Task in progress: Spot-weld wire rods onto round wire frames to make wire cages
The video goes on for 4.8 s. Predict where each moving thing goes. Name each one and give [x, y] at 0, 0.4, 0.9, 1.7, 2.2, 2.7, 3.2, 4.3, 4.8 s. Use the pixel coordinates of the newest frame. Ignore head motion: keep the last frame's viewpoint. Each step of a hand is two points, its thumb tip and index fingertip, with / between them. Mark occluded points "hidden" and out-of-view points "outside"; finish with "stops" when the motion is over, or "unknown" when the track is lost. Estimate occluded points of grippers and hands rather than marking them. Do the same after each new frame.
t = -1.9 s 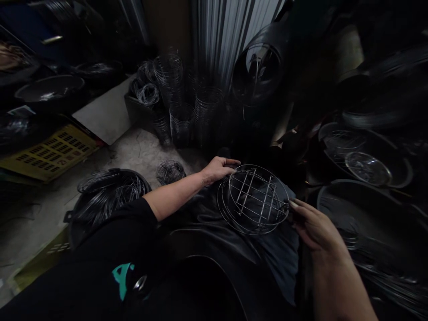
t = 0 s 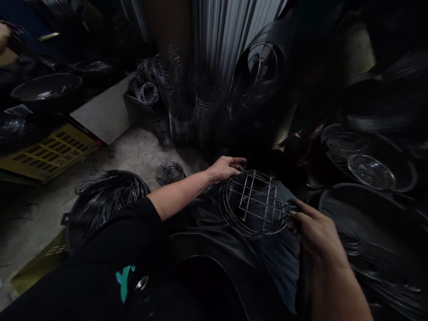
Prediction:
left hand: [240, 175]/[247, 161] [237, 178]/[250, 163] [237, 178]/[248, 162] [234, 182]/[250, 167] [227, 210]/[249, 173] [228, 186]/[241, 170] [238, 182]/[247, 167] [223, 206]/[243, 171] [222, 209]/[242, 174]
right hand: [290, 212]/[290, 200] [289, 216]/[288, 203] [290, 217]/[289, 203] [286, 222]/[283, 204] [276, 229]/[284, 207] [285, 233]/[290, 216] [284, 225]/[289, 213] [273, 237]/[284, 215] [267, 237]/[282, 214]

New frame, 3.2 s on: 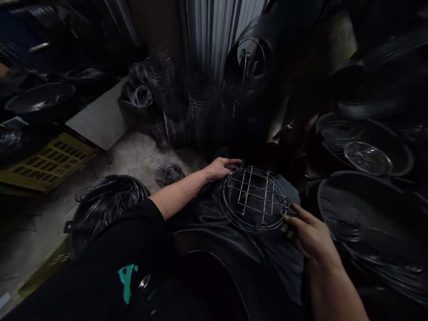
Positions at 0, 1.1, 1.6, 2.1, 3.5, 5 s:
wire ring with crossbars: hidden hidden hidden [212, 147] [258, 196] [257, 202]
left hand: [235, 178]/[242, 162] [221, 202]/[239, 167] [221, 206]/[238, 169] [189, 133]/[183, 115] [240, 175]/[241, 155] [246, 179]/[248, 165]
right hand: [282, 216]/[287, 204] [271, 229]/[282, 207] [266, 229]/[281, 206] [293, 202]/[298, 188] [285, 198]/[288, 193] [281, 217]/[290, 211]

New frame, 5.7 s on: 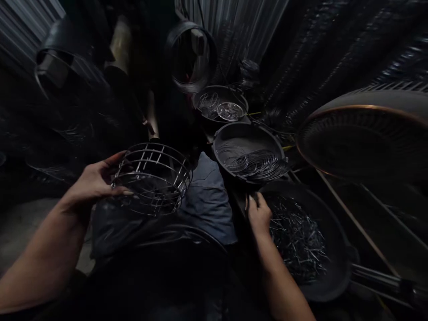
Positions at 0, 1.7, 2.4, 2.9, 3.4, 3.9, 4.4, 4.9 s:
round wire cage: [152, 177] [168, 199] [141, 171] [150, 174] [154, 178] [145, 165] [140, 144] [139, 140]
short wire rods: hidden hidden [150, 187] [187, 185] [183, 189] hidden hidden hidden
left hand: [139, 188]/[131, 155] [154, 207]/[151, 177] [143, 187]/[130, 153] [150, 188]/[140, 156] [154, 191]/[146, 158] [150, 178]/[137, 148] [148, 159]/[132, 132] [147, 153]/[134, 127]

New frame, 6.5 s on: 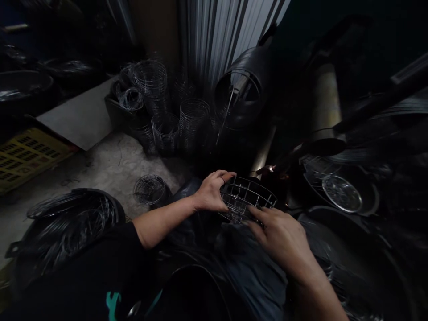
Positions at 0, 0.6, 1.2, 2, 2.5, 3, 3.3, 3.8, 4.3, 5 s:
round wire cage: [247, 202] [262, 183] [262, 174] [259, 174] [243, 207] [251, 199] [257, 190] [262, 181] [261, 175] [259, 170]
left hand: [234, 211]/[238, 175] [246, 193]/[247, 160] unknown
right hand: [251, 217]/[246, 209] [267, 195]/[260, 189] [271, 181]/[267, 176] [250, 227]/[244, 211] [246, 221]/[241, 212] [260, 213]/[254, 207] [264, 200]/[258, 195] [268, 188]/[263, 184] [270, 180]/[267, 174] unknown

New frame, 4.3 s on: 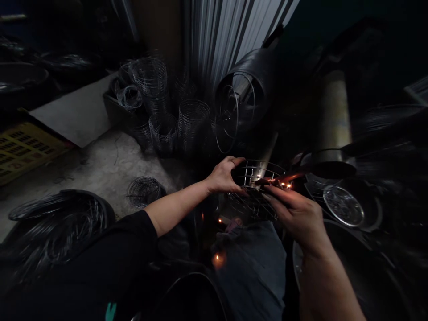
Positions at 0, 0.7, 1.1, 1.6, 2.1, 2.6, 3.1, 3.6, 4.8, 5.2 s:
round wire cage: [261, 187] [258, 180] [242, 204] [242, 218] [257, 204] [262, 195] [263, 185] [260, 182] [259, 198] [261, 195]
left hand: [248, 195]/[246, 159] [238, 196]/[229, 162] [221, 217]/[223, 174] [231, 229]/[236, 186] [241, 215]/[246, 174] [245, 204]/[250, 165] [250, 192]/[250, 155] [238, 196]/[230, 164] [245, 208]/[248, 169] [245, 206]/[249, 168]

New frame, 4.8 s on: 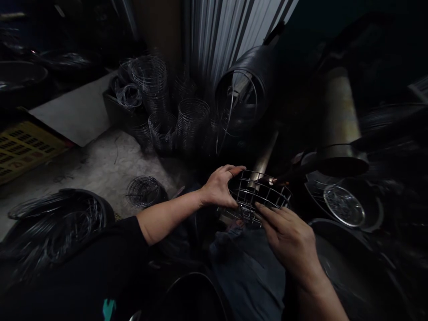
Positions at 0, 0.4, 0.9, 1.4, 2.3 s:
round wire cage: [258, 198] [260, 195] [262, 188] [260, 178] [249, 213]
left hand: [243, 208]/[247, 169] [244, 206]/[248, 167] [247, 196]/[249, 160] [249, 187]/[246, 150] [238, 225]/[242, 182]
right hand: [264, 214]/[255, 205] [265, 208]/[258, 201] [267, 196]/[262, 191] [267, 216]/[270, 201] [249, 231]/[242, 216]

